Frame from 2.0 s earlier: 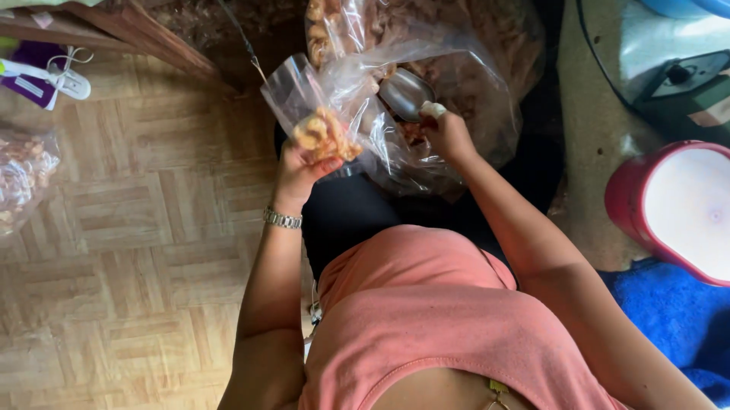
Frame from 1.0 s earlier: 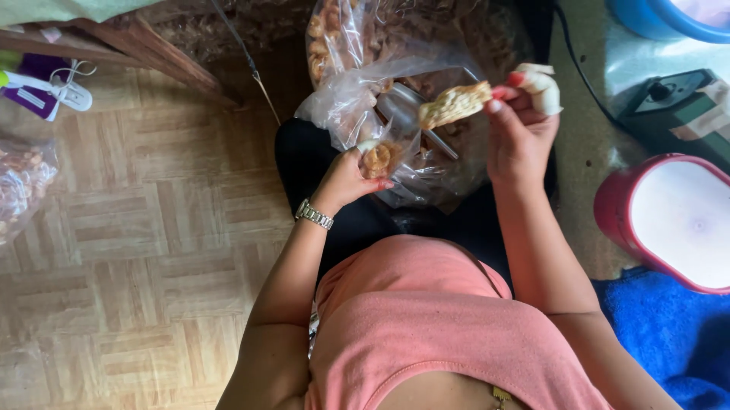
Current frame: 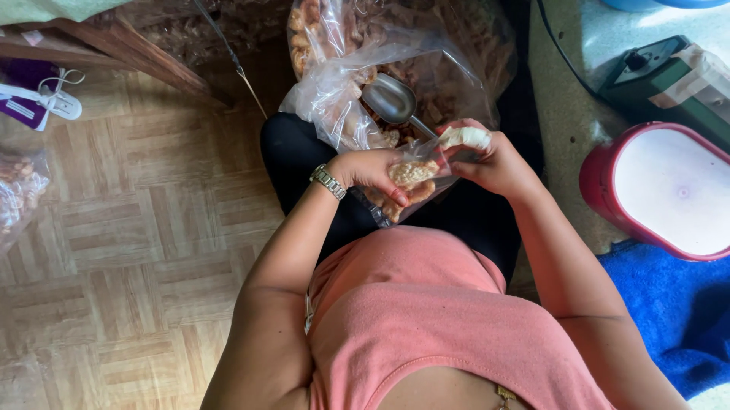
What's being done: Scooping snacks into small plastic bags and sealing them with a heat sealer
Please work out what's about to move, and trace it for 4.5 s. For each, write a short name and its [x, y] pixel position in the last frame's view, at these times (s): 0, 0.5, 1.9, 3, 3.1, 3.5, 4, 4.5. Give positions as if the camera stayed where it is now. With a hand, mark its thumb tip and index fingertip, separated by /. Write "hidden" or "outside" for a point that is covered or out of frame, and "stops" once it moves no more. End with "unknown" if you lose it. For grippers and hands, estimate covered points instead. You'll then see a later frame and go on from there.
small clear bag of snacks: [408, 182] [423, 188] outside outside stops
large pale snack piece: [413, 172] [426, 182] hidden hidden hidden hidden hidden hidden
left hand: [402, 222]/[419, 192] [429, 234]/[438, 200] outside [688, 21]/outside [672, 19]/outside outside outside outside
right hand: [441, 173]/[441, 157] [446, 184]/[447, 159] outside outside outside outside outside outside

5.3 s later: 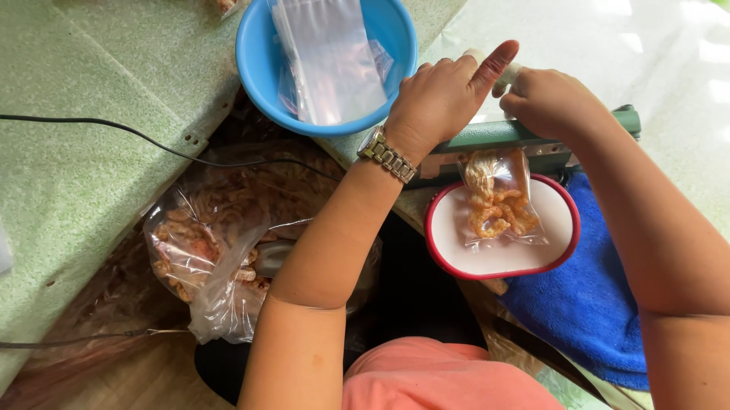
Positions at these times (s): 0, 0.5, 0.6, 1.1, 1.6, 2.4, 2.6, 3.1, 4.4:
small clear bag of snacks: [500, 197] [500, 197] [500, 197] [500, 197] [493, 217] hidden hidden hidden hidden
metal scoop: [274, 259] [274, 259] [274, 259] [274, 259] [274, 259] [274, 259] [274, 259] [274, 259] [289, 275]
small empty clear plastic bag: [331, 57] [331, 57] [331, 57] [331, 57] [331, 57] [331, 57] [331, 57] [308, 80] outside
left hand: [508, 63]/[474, 85] [513, 67]/[478, 96] [514, 64]/[475, 95] [422, 182]/[409, 151] [469, 241]/[464, 192] [170, 5]/outside [363, 106]/[341, 105] [282, 152]/[281, 137] outside
right hand: [512, 104]/[519, 111] [513, 103]/[512, 98] [510, 102]/[504, 87] [509, 77]/[512, 58] [508, 83]/[515, 65] [515, 87]/[514, 79] [513, 83]/[512, 75] [535, 56]/[533, 48] [318, 265]/[320, 260]

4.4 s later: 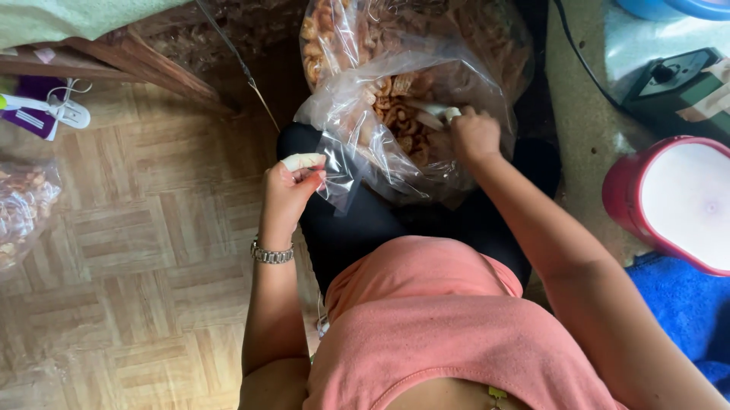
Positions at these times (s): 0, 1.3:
metal scoop: [428, 115] [406, 141]
right hand: [458, 130]/[463, 127] [427, 158]/[439, 153]

